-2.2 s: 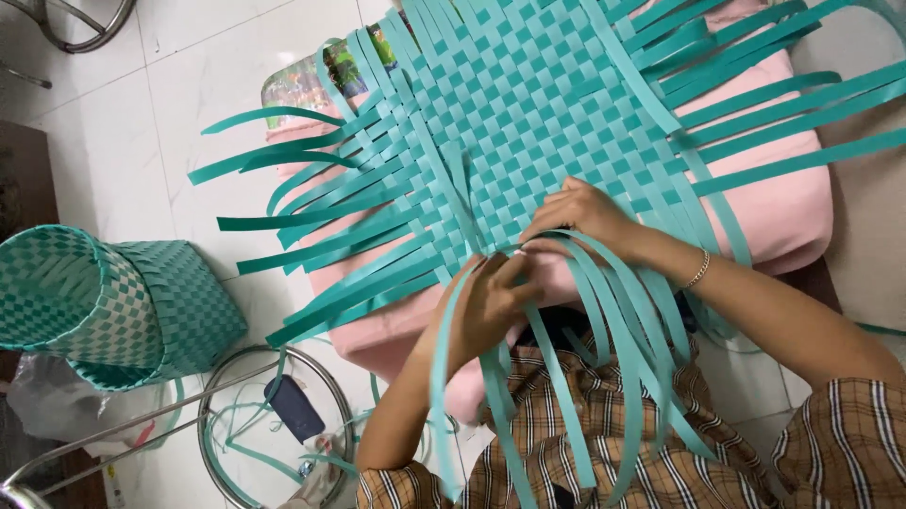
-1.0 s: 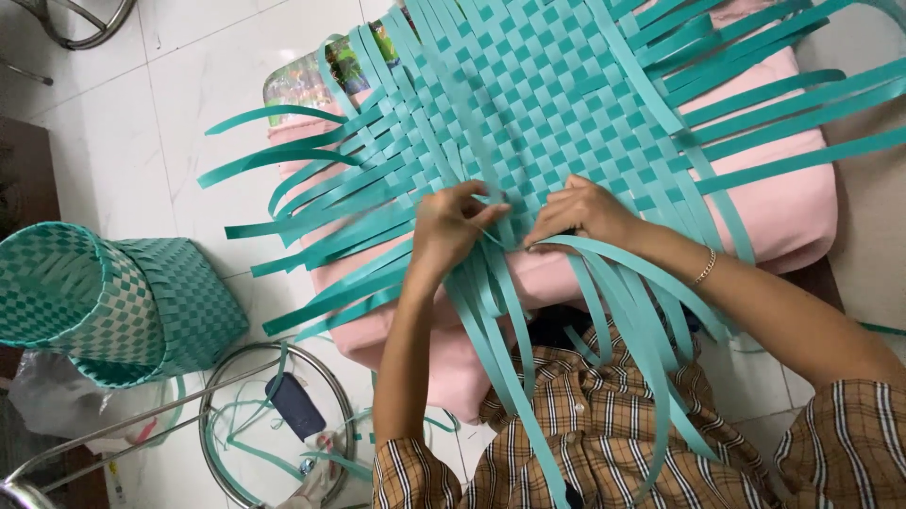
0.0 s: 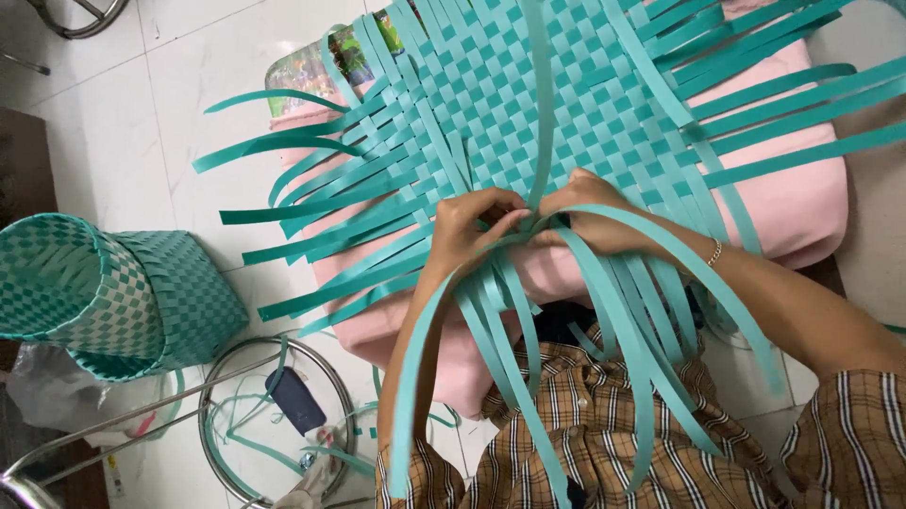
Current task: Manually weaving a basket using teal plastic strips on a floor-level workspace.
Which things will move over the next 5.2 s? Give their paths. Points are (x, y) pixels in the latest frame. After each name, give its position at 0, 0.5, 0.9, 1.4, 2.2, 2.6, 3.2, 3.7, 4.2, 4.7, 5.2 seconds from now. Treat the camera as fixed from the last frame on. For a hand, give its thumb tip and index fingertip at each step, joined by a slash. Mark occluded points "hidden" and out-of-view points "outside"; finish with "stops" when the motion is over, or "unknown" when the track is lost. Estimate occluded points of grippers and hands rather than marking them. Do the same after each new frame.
partly woven teal basket panel: (546, 119) (549, 114) (538, 117) (546, 100) (547, 91) (542, 89) (534, 79) stops
left hand: (522, 213)/(524, 206) (511, 269)/(524, 220) (510, 242)/(505, 244) (513, 245)/(499, 260) (506, 223)/(484, 253) (486, 185)/(460, 210) (494, 171)/(489, 190) (490, 182)/(493, 174) (502, 189)/(496, 183) (516, 176)/(495, 187) (516, 184)/(493, 188)
right hand: (534, 238)/(555, 235) (532, 239)/(537, 239) (529, 241)/(519, 245) (526, 242)/(523, 236) (520, 219)/(525, 215) (512, 170)/(522, 157) (511, 166)/(522, 163) (505, 179)/(514, 169) (503, 165)/(517, 157) stops

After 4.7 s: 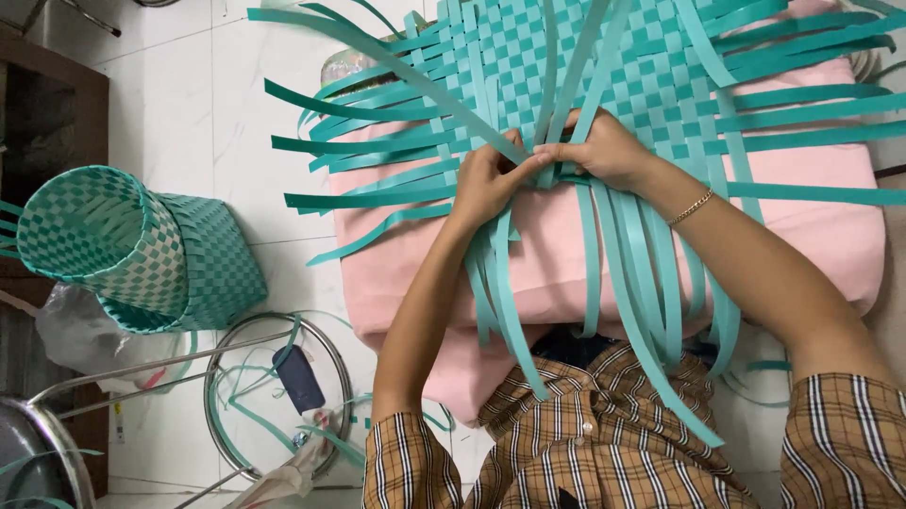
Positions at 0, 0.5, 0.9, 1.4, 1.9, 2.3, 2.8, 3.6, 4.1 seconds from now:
left hand: (544, 159)/(522, 169) (543, 168)/(520, 171) (549, 175)/(524, 172) (544, 171)/(521, 171) (525, 161)/(522, 143) (515, 161)/(514, 158) (504, 184)/(506, 139) (500, 178)/(506, 164) (472, 142)/(476, 136)
right hand: (535, 152)/(549, 151) (533, 148)/(547, 145) (532, 158)/(547, 158) (535, 191)/(541, 173) (535, 187)/(550, 181) (538, 182)/(548, 179) (538, 179)/(542, 165) (535, 176)/(542, 166) (535, 174)/(536, 161)

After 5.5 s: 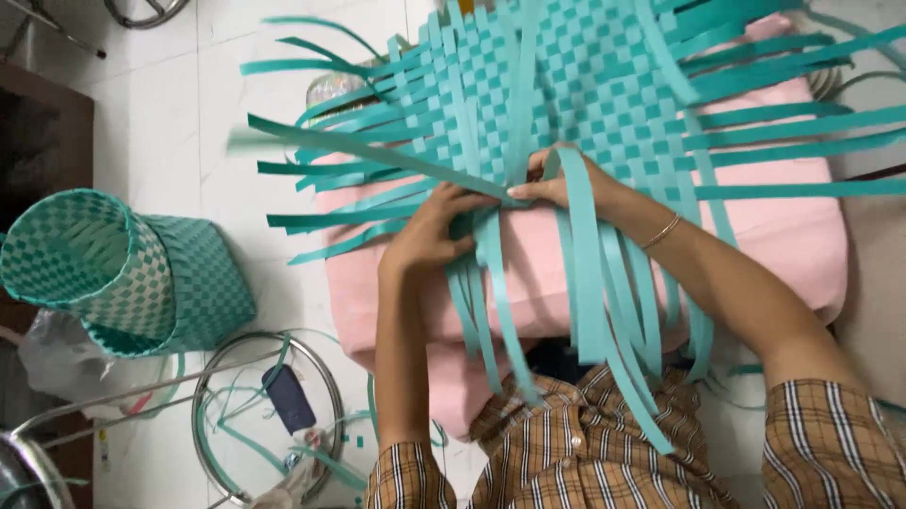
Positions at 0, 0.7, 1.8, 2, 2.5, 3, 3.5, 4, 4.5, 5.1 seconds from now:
partly woven teal basket panel: (555, 105) (558, 100) (547, 92) (539, 97) (536, 103) (538, 103) (541, 101) (534, 104) stops
left hand: (473, 241)/(492, 206) (473, 243)/(496, 226) (481, 194)/(471, 177) (483, 206)/(475, 196) (484, 194)/(467, 182) (480, 181)/(478, 182) (492, 197)/(483, 194) (491, 196)/(500, 193) (492, 189)/(483, 165) (485, 205)/(470, 200)
right hand: (512, 199)/(518, 194) (506, 203)/(523, 203) (498, 212)/(516, 208) (498, 209)/(516, 203) (497, 204)/(526, 203) (499, 199)/(527, 199) (501, 194)/(516, 193) (496, 199)/(514, 200) stops

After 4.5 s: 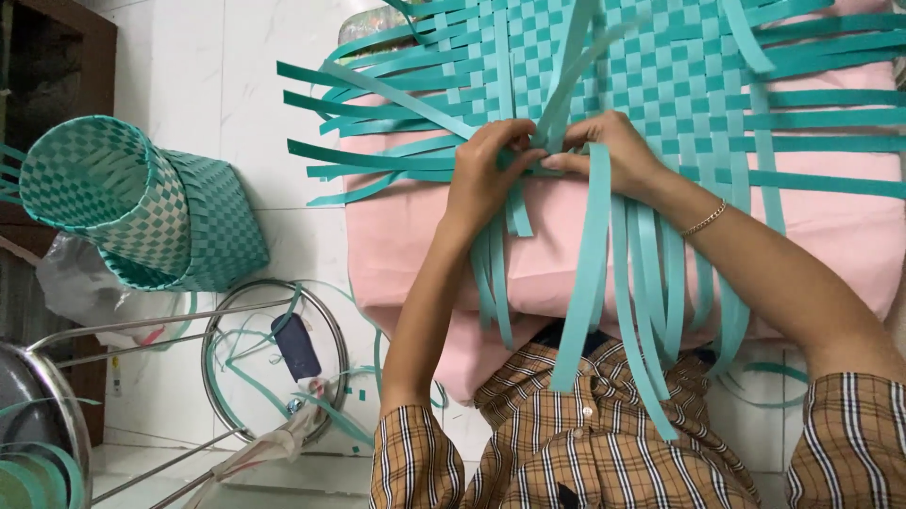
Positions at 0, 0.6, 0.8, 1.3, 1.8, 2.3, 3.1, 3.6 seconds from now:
left hand: (541, 151)/(536, 123) (528, 170)/(513, 162) (528, 173)/(509, 171) (529, 175)/(511, 174) (534, 174)/(508, 159) (522, 248)/(531, 209) (458, 193)/(458, 188) (427, 192)/(418, 199)
right hand: (547, 166)/(561, 171) (544, 171)/(560, 168) (541, 174)/(559, 171) (531, 184)/(557, 174) (534, 175)/(549, 171) (526, 168)/(537, 158) (523, 164)/(540, 154) (520, 158)/(534, 149)

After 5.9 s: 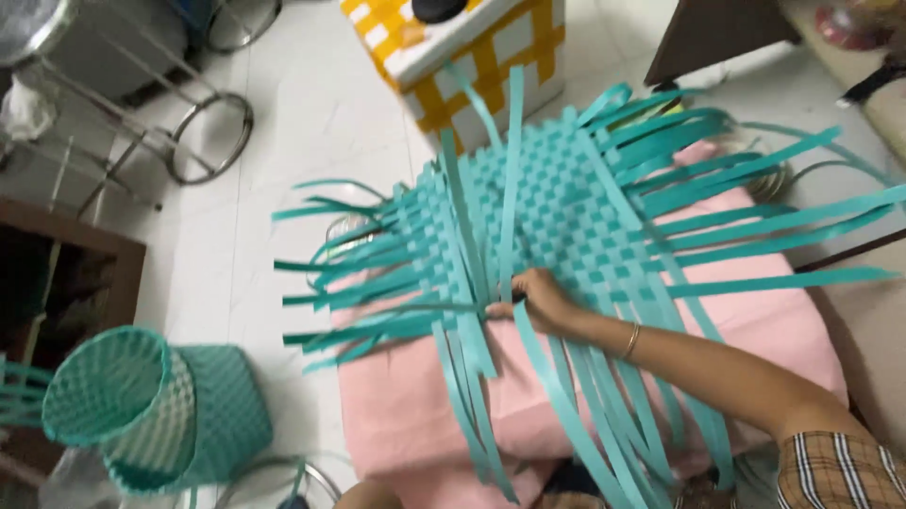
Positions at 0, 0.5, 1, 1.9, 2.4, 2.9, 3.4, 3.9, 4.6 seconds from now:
partly woven teal basket panel: (535, 223) (547, 236) (547, 256) (541, 264) (550, 265) (525, 244) (510, 231) (511, 238) (506, 244)
right hand: (488, 314)/(508, 314) (509, 326)/(521, 325) (517, 357)/(517, 348) (512, 361)/(515, 353) (518, 362)/(542, 361) (493, 343)/(509, 340) (471, 324)/(492, 323) (473, 322)/(487, 316) (491, 327)/(498, 318)

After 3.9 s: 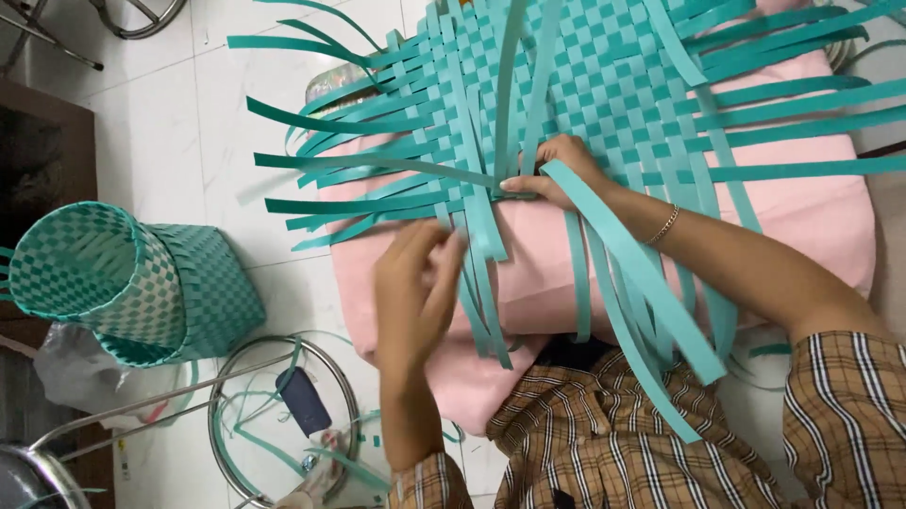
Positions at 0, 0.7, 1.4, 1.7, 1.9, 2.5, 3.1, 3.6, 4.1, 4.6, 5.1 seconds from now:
left hand: (471, 218)/(468, 222) (508, 192)/(493, 195) (474, 202)/(509, 186) (513, 219)/(529, 201) (510, 206)/(530, 201) (529, 193)/(529, 186) (524, 196)/(533, 193) (528, 194)/(531, 188) (522, 189)/(518, 184) stops
right hand: (501, 187)/(515, 182) (525, 191)/(533, 182) (538, 186)/(529, 171) (536, 183)/(529, 168) (532, 184)/(530, 169) (530, 188)/(526, 174) (540, 171)/(542, 163) (531, 177)/(530, 160) (540, 168)/(530, 168) (543, 165)/(533, 152) (540, 173)/(531, 155)

